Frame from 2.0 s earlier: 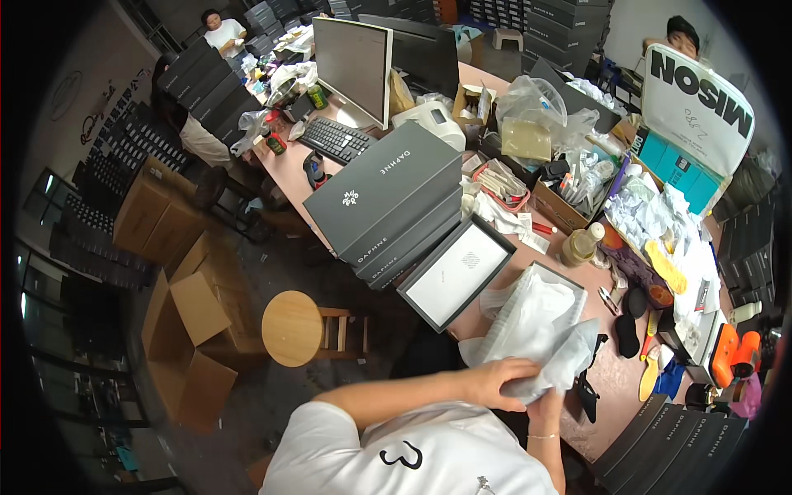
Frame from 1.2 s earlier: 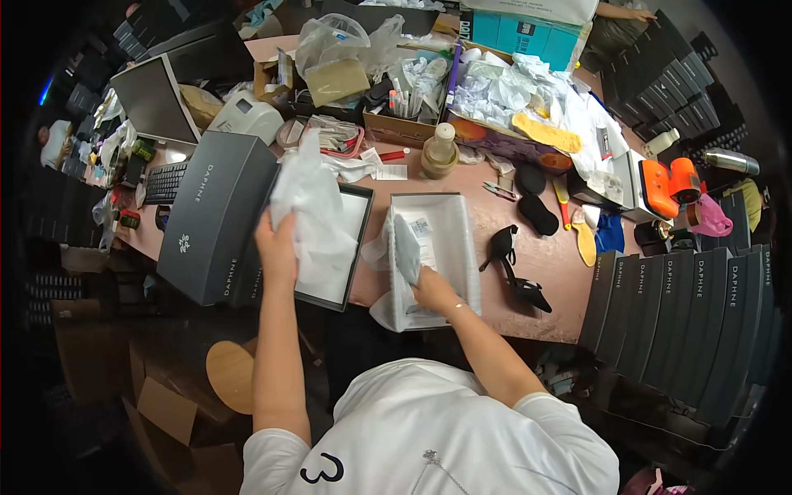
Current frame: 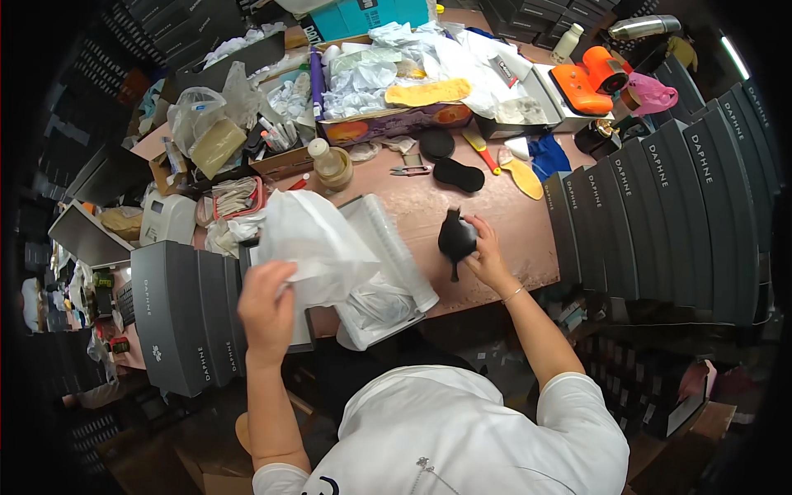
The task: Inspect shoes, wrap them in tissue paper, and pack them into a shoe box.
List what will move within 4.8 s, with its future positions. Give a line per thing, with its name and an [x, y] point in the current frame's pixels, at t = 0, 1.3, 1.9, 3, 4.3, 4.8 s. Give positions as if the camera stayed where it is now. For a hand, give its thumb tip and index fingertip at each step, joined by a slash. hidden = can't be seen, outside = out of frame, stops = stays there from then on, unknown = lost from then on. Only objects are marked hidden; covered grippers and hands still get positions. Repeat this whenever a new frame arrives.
black high-heeled shoe: [457, 240] [426, 277] [414, 294] [395, 333] [395, 329] [397, 326]
white translucent shoe bag: [312, 251] [322, 272] [313, 304] stops
left hand: [282, 288]/[287, 268] [292, 298]/[283, 276] [421, 338]/[400, 308] [414, 355]/[405, 363] [416, 347]/[407, 355] [420, 345]/[409, 353]
right hand: [463, 253]/[457, 234] [486, 275]/[452, 269] [468, 292]/[418, 284] [443, 319]/[407, 326] [443, 307]/[406, 320] [446, 306]/[410, 318]

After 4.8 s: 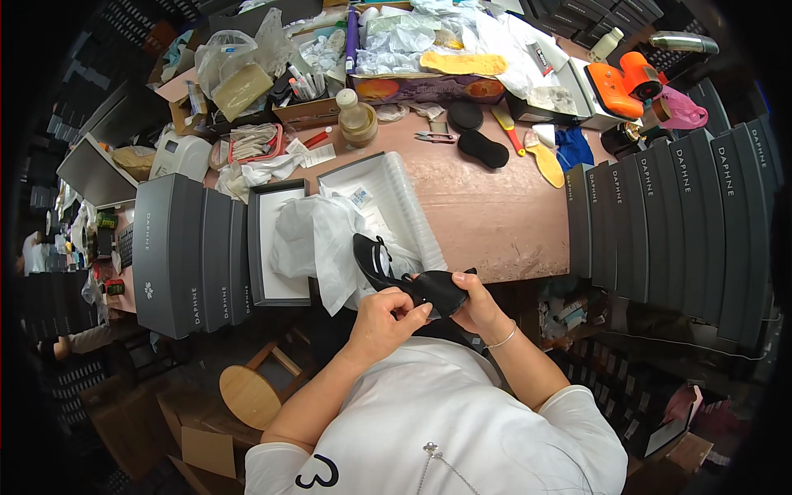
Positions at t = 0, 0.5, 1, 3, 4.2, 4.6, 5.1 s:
shoe wrapped in white bag: [398, 257] [398, 257] [398, 257] [398, 257] [398, 257] [398, 257] [336, 229]
black high-heeled shoe: [406, 278] [407, 279] [413, 286] [387, 219] [392, 262] [475, 220] [475, 210]
white translucent shoe bag: [316, 245] [316, 245] [316, 245] [377, 211] [392, 263] [475, 217] [475, 206]
white ribbed tissue sheet: [405, 213] [405, 213] [405, 213] [405, 213] [405, 213] [405, 213] [319, 251]
left hand: [424, 308]/[411, 316] [418, 303]/[410, 312] [434, 305]/[429, 264] [397, 271]/[401, 251] [376, 233]/[331, 194] [346, 308]/[354, 309] [339, 297]/[341, 291]
right hand: [457, 270]/[417, 279] [462, 269]/[417, 279] [468, 264]/[420, 277] [397, 290]/[386, 259] [390, 271]/[374, 252] [465, 238]/[468, 200] [370, 269]/[370, 251]

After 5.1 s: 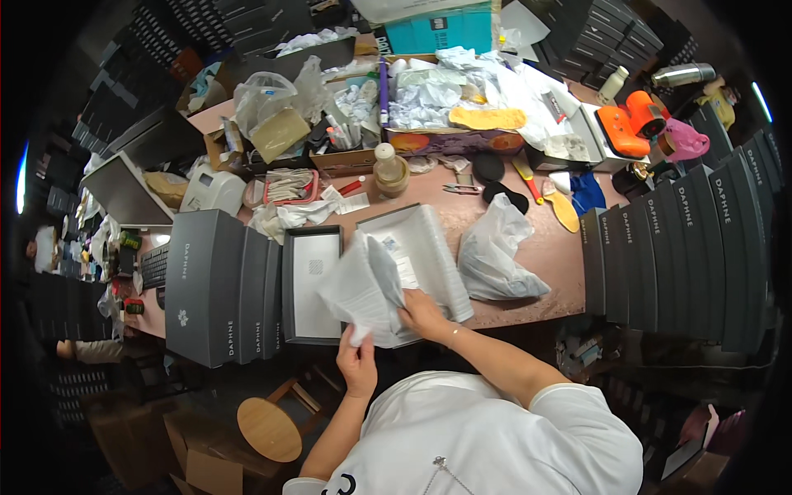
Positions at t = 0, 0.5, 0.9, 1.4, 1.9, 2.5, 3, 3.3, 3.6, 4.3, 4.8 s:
dark grey shoe box base: [413, 270] [413, 270] [413, 270] [413, 270] [413, 270] [413, 270] [413, 270] [413, 270] [427, 277] [455, 292] [773, 271]
dark grey DAPHNE box lid: [313, 285] [313, 285] [313, 285] [313, 285] [313, 285] [315, 285] [317, 288] [311, 269] [384, 267] [413, 261] hidden
black high-heeled shoe: [499, 257] [497, 258] [458, 297] [411, 266] [402, 256] hidden hidden hidden hidden hidden hidden
white translucent shoe bag: [499, 254] [497, 255] [462, 300] [408, 264] [399, 256] hidden hidden hidden hidden hidden hidden
white ribbed tissue sheet: [359, 295] [416, 271] [404, 288] [439, 267] [450, 247] [385, 263] [398, 275] [402, 269] hidden hidden hidden
left hand: [374, 337]/[375, 332] [412, 299]/[407, 274] [414, 277]/[413, 245] [429, 281]/[405, 268] [429, 278]/[408, 268] [350, 316]/[342, 310] [352, 319]/[344, 312] [331, 310]/[325, 303] [344, 327]/[349, 309] [369, 279]/[386, 273] unknown
right hand: [400, 312]/[400, 295] [506, 298]/[507, 272] [505, 321]/[483, 296] [451, 298]/[448, 294] [455, 298]/[452, 293] [419, 244]/[406, 242] [384, 305]/[369, 267] [382, 301]/[371, 270] [419, 273]/[416, 264] [438, 291]/[455, 251] unknown

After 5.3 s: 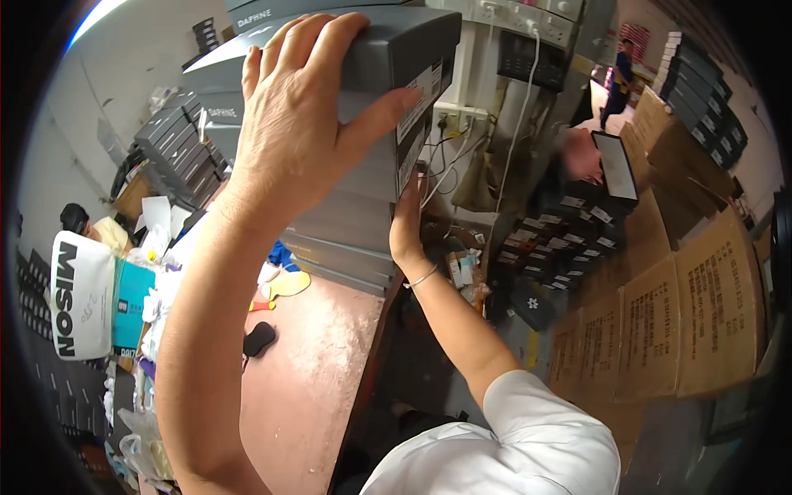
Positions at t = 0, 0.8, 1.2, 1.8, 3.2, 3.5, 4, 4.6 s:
dark grey DAPHNE box lid: outside outside outside [280, 442] outside stops
dark grey shoe box base: outside outside outside [306, 431] [282, 447] [282, 447] [282, 447] [286, 442]
shoe wrapped in white bag: hidden hidden hidden hidden [263, 399] [291, 371] [299, 373] [299, 373]
white ribbed tissue sheet: hidden hidden hidden hidden [279, 444] [282, 462] [265, 490] [252, 434]
left hand: [402, 98]/[361, 18] [250, 465]/[212, 454] outside [294, 469]/[300, 461] [342, 446]/[326, 443] [316, 483]/[309, 480] outside [285, 474]/[287, 461]
right hand: [399, 191]/[410, 167] [418, 311]/[414, 317] outside [296, 424]/[305, 420] [282, 389]/[245, 377] [307, 390]/[281, 381] [309, 455]/[282, 445] [305, 433]/[298, 418]

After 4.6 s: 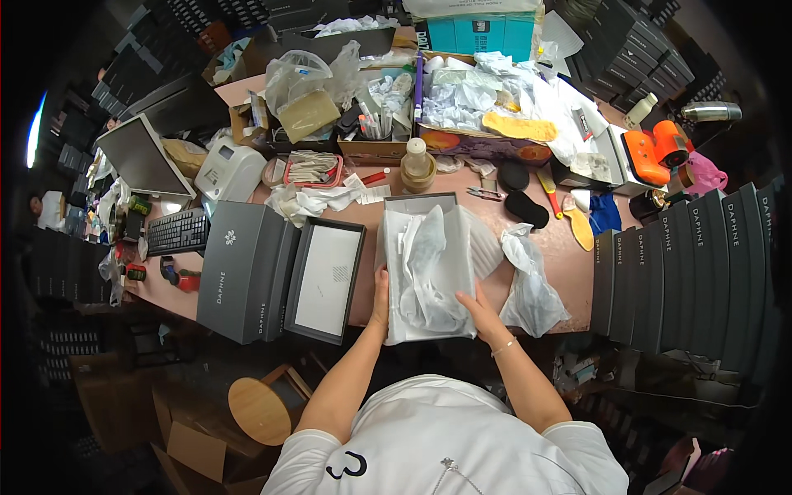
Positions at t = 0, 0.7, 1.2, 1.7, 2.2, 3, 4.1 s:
black high-heeled shoe: [428, 272] [390, 287] [408, 302] [514, 255] [434, 314] [404, 311] [407, 301]
white translucent shoe bag: [428, 270] [392, 289] [373, 309] [436, 264] [432, 250] stops
crumpled paper stuffing wad: hidden hidden hidden [502, 232] [462, 261] [405, 300] hidden
left hand: [380, 273]/[391, 266] [364, 251]/[376, 249] [318, 266]/[346, 261] [459, 280]/[451, 252] [398, 293]/[437, 297] [372, 296]/[406, 307] [367, 286]/[401, 282]
right hand: [457, 297]/[461, 277] [427, 311]/[413, 290] [452, 300]/[450, 277] [525, 298]/[539, 277] [432, 299]/[425, 271] [418, 313]/[407, 272] [400, 293]/[399, 287]

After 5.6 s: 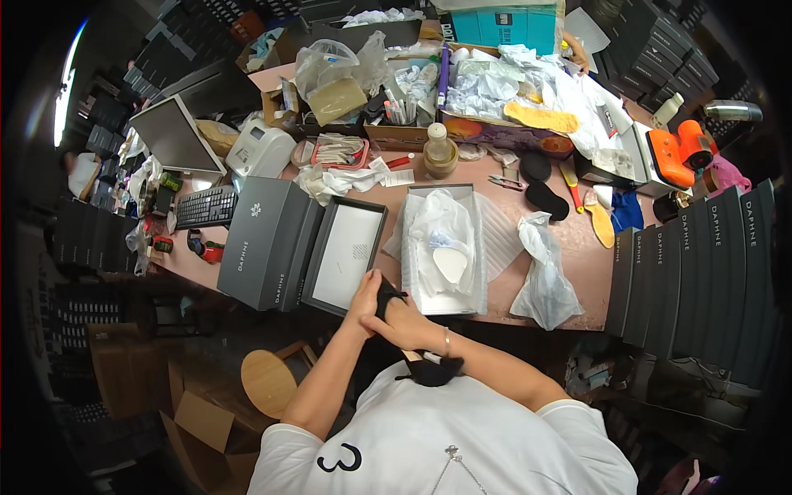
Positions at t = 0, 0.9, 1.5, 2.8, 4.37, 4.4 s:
black high-heeled shoe: [406, 334] [421, 342] [415, 337] [398, 306] [402, 299] [404, 298]
crumpled paper stuffing wad: [442, 238] [442, 238] [442, 238] [447, 236] [419, 278] [410, 282]
white toe-shaped shoe insert: [450, 264] [450, 264] [450, 264] [391, 291] [395, 280] [395, 279]
left hand: [373, 271]/[381, 271] [403, 271]/[408, 270] [389, 269]/[406, 267] [392, 295]/[402, 296] [377, 294]/[405, 294] [379, 293]/[407, 292]
right hand: [363, 329]/[379, 312] [406, 316]/[412, 315] [423, 336]/[412, 317] [457, 259]/[457, 246] [425, 283]/[425, 265] [420, 289]/[422, 271]

